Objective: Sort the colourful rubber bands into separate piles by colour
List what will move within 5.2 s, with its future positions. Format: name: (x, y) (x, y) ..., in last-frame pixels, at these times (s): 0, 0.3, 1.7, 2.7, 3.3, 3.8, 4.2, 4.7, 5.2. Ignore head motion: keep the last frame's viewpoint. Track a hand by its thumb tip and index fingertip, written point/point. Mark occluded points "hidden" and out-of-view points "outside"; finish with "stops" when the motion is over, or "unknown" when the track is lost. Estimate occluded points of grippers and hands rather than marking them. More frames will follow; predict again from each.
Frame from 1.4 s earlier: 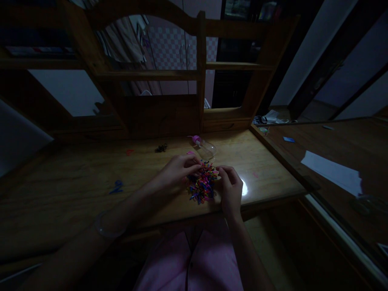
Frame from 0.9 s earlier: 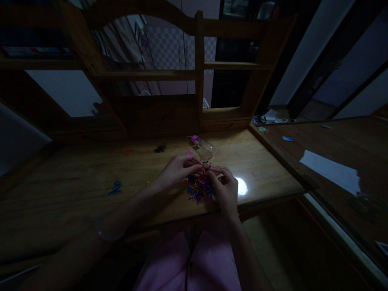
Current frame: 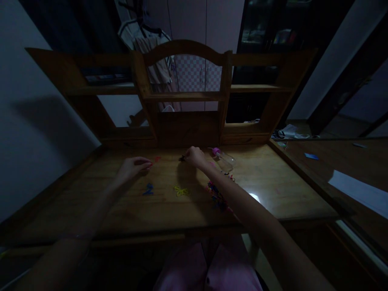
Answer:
red rubber band: hidden hidden hidden hidden (220, 177) (158, 159) hidden hidden hidden
left hand: (153, 164)/(152, 163) (156, 156)/(156, 156) (233, 187)/(241, 187) (225, 178)/(228, 179) (221, 178)/(221, 178) (159, 160)/(156, 156) (199, 193)/(201, 190) (210, 206)/(213, 204) (222, 202)/(226, 203)
right hand: (188, 157)/(186, 156) (198, 150)/(196, 151) (245, 151)/(242, 151) (244, 152)/(241, 152) (244, 151)/(241, 152) (243, 152)/(240, 152) (238, 168)/(233, 166) (243, 191)/(238, 186) (240, 190)/(238, 186)

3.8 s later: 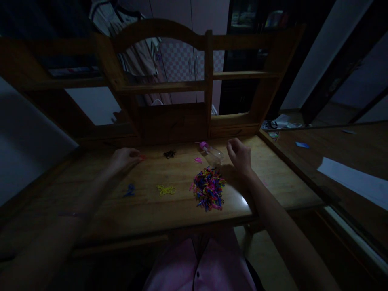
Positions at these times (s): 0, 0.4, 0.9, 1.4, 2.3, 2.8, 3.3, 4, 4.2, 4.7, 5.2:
small bunch of yellow rubber bands: hidden hidden hidden hidden hidden hidden hidden hidden hidden (221, 181) (212, 175)
left hand: (142, 159)/(139, 154) (181, 192)/(185, 188) (192, 205)/(196, 203) (205, 200)/(210, 200) (201, 195)/(204, 196) (201, 195)/(203, 196) (201, 195)/(203, 195) (201, 196)/(203, 197) (201, 196)/(203, 197) (201, 196)/(204, 197) (212, 182)/(210, 175)
right hand: (229, 145)/(227, 145) (223, 162)/(219, 161) (229, 186)/(226, 180) (227, 185)/(226, 181) (230, 181)/(224, 180) (228, 188)/(224, 183) (228, 188)/(222, 183) (226, 194)/(221, 187) (226, 189)/(223, 187) (227, 181)/(224, 180) (217, 177)/(215, 174)

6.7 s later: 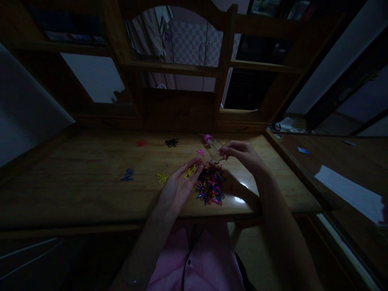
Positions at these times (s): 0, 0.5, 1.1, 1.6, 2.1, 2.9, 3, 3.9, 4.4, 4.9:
small bunch of yellow rubber bands: (191, 171) (168, 179) hidden hidden hidden hidden hidden hidden hidden hidden
left hand: (190, 166)/(197, 161) (162, 168)/(172, 166) (200, 197)/(207, 191) (197, 195)/(201, 192) (207, 187)/(213, 182) (211, 185)/(213, 186) (209, 186)/(214, 185) (203, 181)/(210, 175) (205, 174)/(206, 171) (198, 169)/(199, 167)
right hand: (225, 150)/(221, 152) (227, 147)/(224, 150) (228, 143)/(224, 148) (228, 143)/(224, 149) (228, 144)/(223, 150) (225, 146)/(222, 151) (225, 146)/(222, 151) (225, 146)/(221, 151) (214, 177)/(209, 174) (212, 175)/(213, 174)

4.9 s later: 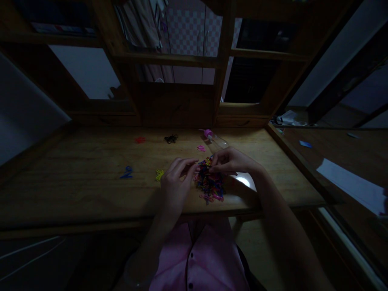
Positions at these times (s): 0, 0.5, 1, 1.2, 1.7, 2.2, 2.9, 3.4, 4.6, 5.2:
black rubber band: (208, 171) (190, 140) hidden hidden hidden hidden hidden hidden hidden hidden
blue rubber band: (198, 164) (167, 187) (158, 184) (152, 182) (124, 172) hidden hidden hidden hidden hidden
left hand: (197, 165)/(199, 163) (164, 190)/(164, 184) (155, 189)/(157, 183) (149, 187)/(151, 181) (131, 175)/(127, 165) (209, 180)/(214, 176) (204, 166)/(219, 161) (208, 165)/(214, 165) (210, 163)/(211, 163) (211, 163)/(210, 161)
right hand: (212, 171)/(214, 170) (191, 142)/(193, 146) (183, 129)/(184, 132) (201, 127)/(201, 127) (223, 131)/(222, 131) (223, 135)/(222, 136) (226, 133)/(224, 136) (226, 132)/(225, 135) (212, 160)/(209, 159) (213, 159)/(212, 159)

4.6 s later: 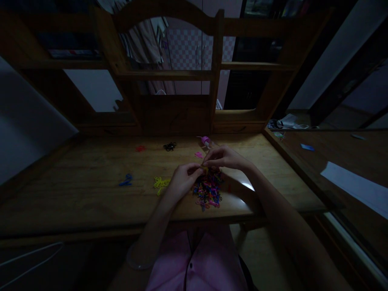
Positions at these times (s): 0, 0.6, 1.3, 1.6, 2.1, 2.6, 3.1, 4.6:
yellow rubber band: hidden hidden hidden hidden (205, 162) (204, 157) (194, 182) hidden
left hand: (205, 170)/(207, 169) (206, 170)/(206, 167) (209, 176)/(214, 172) (205, 172)/(212, 172) (205, 167)/(209, 167) (203, 160)/(203, 156) (197, 182)/(200, 174) (200, 165)/(204, 162)
right hand: (206, 166)/(204, 165) (208, 165)/(206, 165) (213, 154)/(213, 154) (214, 152)/(215, 153) (214, 150)/(215, 152) (216, 147)/(217, 149) (218, 145)/(219, 147) (213, 153)/(213, 154)

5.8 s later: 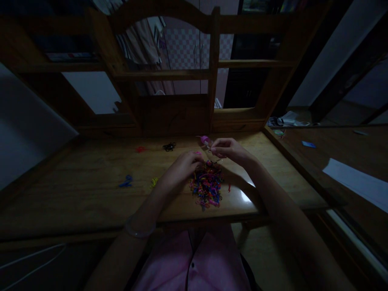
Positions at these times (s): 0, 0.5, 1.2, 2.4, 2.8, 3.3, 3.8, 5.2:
left hand: (201, 164)/(206, 166) (202, 167)/(206, 167) (202, 166)/(209, 166) (162, 177)/(165, 175) (195, 175)/(192, 170) (186, 171)/(188, 165) unknown
right hand: (213, 151)/(213, 152) (213, 151)/(212, 151) (212, 151)/(212, 151) (211, 154)/(206, 153) (204, 166)/(202, 163) (201, 165)/(197, 159) (211, 146)/(205, 143) (211, 148)/(207, 150)

